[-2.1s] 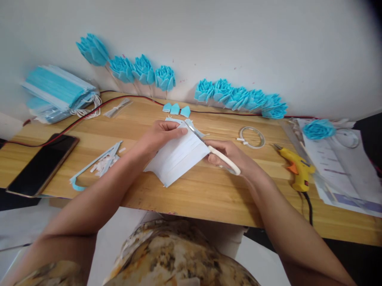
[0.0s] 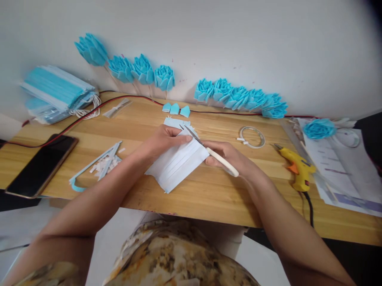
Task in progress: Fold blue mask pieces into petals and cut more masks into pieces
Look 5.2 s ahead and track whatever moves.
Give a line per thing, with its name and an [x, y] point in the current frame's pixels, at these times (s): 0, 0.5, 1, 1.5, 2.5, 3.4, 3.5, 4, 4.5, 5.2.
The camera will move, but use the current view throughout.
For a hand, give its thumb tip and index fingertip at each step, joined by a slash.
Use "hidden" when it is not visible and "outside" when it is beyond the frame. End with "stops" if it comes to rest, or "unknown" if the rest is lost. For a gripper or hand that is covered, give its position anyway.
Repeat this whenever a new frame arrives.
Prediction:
pale blue pleated mask piece: [178, 163] [179, 163] [178, 161] [177, 160] [176, 156] [178, 158] [178, 158] [177, 156] [175, 148] [178, 160]
left hand: [194, 139]/[189, 146] [195, 140]/[190, 146] [193, 136]/[188, 142] [192, 137]/[188, 142] [190, 132]/[182, 141] [191, 132]/[178, 141] [190, 132]/[179, 141] [190, 132]/[182, 138] [186, 125]/[182, 129] [194, 134]/[187, 140]
right hand: [202, 160]/[190, 149] [202, 161]/[190, 148] [200, 161]/[192, 150] [199, 161]/[191, 149] [199, 158]/[192, 146] [205, 158]/[195, 154] [204, 157]/[194, 153] [200, 158]/[192, 147] [203, 159]/[199, 155] [202, 159]/[189, 143]

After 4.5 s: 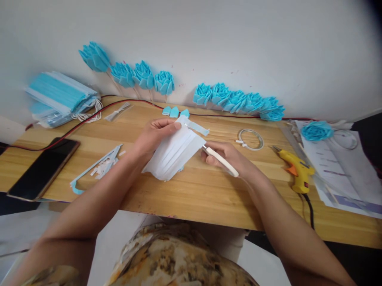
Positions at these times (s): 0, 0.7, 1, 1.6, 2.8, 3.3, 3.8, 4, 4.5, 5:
pale blue pleated mask piece: [175, 151] [178, 163] [179, 167] [179, 165] [176, 151] [188, 167] [186, 139] [189, 143] [229, 108] [224, 113]
white-handled scissors: [213, 153] [211, 154] [209, 154] [211, 152] hidden [236, 173] stops
left hand: [185, 128]/[181, 132] [193, 136]/[186, 142] [196, 140]/[189, 146] [194, 138]/[189, 144] [185, 124]/[177, 133] [211, 149]/[202, 143] [175, 117]/[167, 114] [192, 111]/[188, 102] [212, 131]/[208, 123] [201, 140]/[200, 131]
right hand: [202, 161]/[198, 157] [201, 161]/[189, 146] [199, 161]/[189, 147] [202, 160]/[191, 151] unknown

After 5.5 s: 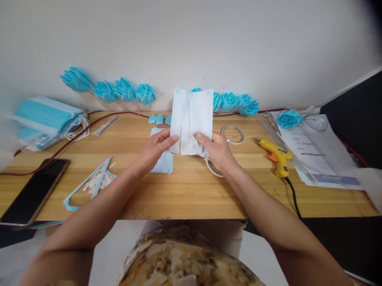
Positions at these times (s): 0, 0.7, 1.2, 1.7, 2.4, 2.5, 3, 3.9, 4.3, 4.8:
pale blue pleated mask piece: [192, 122] [178, 115] [192, 134] [186, 147] [186, 150] [186, 154] [181, 161] [195, 150] stops
left hand: [179, 136]/[184, 135] [168, 126]/[163, 135] [182, 137]/[178, 144] [178, 134]/[173, 146] [175, 132]/[169, 144] [179, 135]/[174, 145] [182, 138]/[177, 151] [190, 164]/[182, 169] [193, 163]/[180, 168] [194, 165]/[185, 167]
right hand: [195, 134]/[198, 143] [193, 134]/[196, 141] [199, 131]/[196, 133] [194, 134]/[192, 139] [198, 131]/[197, 137] [193, 135]/[193, 138] [189, 141]/[189, 144] [204, 127]/[206, 132] stops

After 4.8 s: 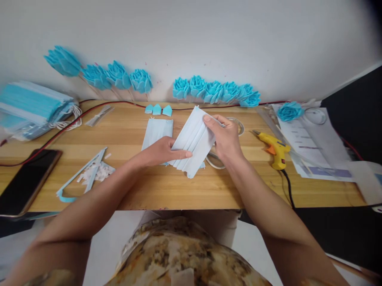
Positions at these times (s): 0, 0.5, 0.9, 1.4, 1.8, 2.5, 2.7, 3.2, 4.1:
pale blue pleated mask piece: [192, 142] [190, 131] [171, 112] [159, 103] [176, 112] [179, 117] [177, 113] [183, 119] [178, 144]
left hand: [193, 157]/[183, 159] [188, 147]/[183, 147] [180, 129]/[177, 126] [171, 120]/[169, 119] [177, 124]/[177, 126] [181, 129]/[178, 128] [178, 126]/[174, 126] [181, 130]/[178, 129] [180, 131]/[176, 135]
right hand: [204, 116]/[205, 124] [198, 120]/[197, 127] [188, 130]/[186, 141] [183, 138]/[182, 144] [184, 135]/[186, 137] [186, 132]/[187, 136] [190, 127]/[195, 138] [194, 124]/[192, 126] [191, 127]/[190, 132]

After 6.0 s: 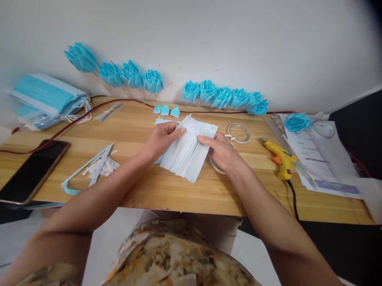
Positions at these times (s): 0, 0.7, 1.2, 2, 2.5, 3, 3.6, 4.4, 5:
pale blue pleated mask piece: [188, 149] [199, 127] [195, 124] [193, 123] [191, 119] [191, 114] [203, 132] [198, 144] [202, 141]
left hand: [188, 130]/[181, 137] [191, 130]/[187, 140] [190, 133]/[182, 141] [187, 128]/[182, 131] [191, 138]/[184, 136] [193, 137]/[188, 135] [195, 157]/[192, 154] [196, 145]/[193, 147] [198, 159]/[190, 159]
right hand: [195, 137]/[191, 134] [198, 133]/[197, 131] [192, 140]/[190, 136] [196, 136]/[196, 134] [194, 139]/[194, 140] [194, 137]/[196, 140] [222, 117]/[209, 119] [212, 122]/[211, 127] [209, 124]/[208, 127]

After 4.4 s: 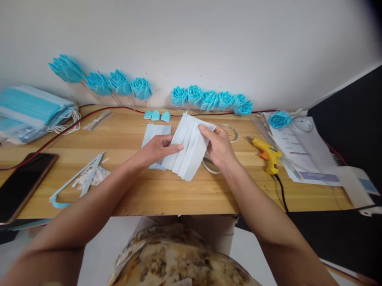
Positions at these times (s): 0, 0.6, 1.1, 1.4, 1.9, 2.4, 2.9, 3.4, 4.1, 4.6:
pale blue pleated mask piece: [188, 146] [192, 143] [174, 116] [169, 115] [172, 117] [157, 113] [144, 105] [140, 102] [145, 106] [195, 161]
white-handled scissors: [208, 163] [208, 163] [208, 163] [208, 163] [208, 163] [208, 163] [204, 153] [215, 148] [197, 131] [199, 141]
left hand: [185, 147]/[184, 149] [189, 161]/[181, 161] [181, 136]/[175, 140] [171, 126]/[176, 132] [178, 135]/[178, 132] [174, 130]/[170, 126] [166, 124]/[162, 127] [164, 123]/[164, 127] [159, 124]/[156, 129] [159, 120]/[163, 116]
right hand: [199, 124]/[199, 129] [196, 127]/[196, 129] [183, 141]/[180, 133] [181, 145]/[179, 135] [178, 148]/[178, 132] [181, 148]/[177, 129] [206, 151]/[201, 147] [214, 154]/[210, 139] [195, 140]/[195, 126] [201, 147]/[195, 137]

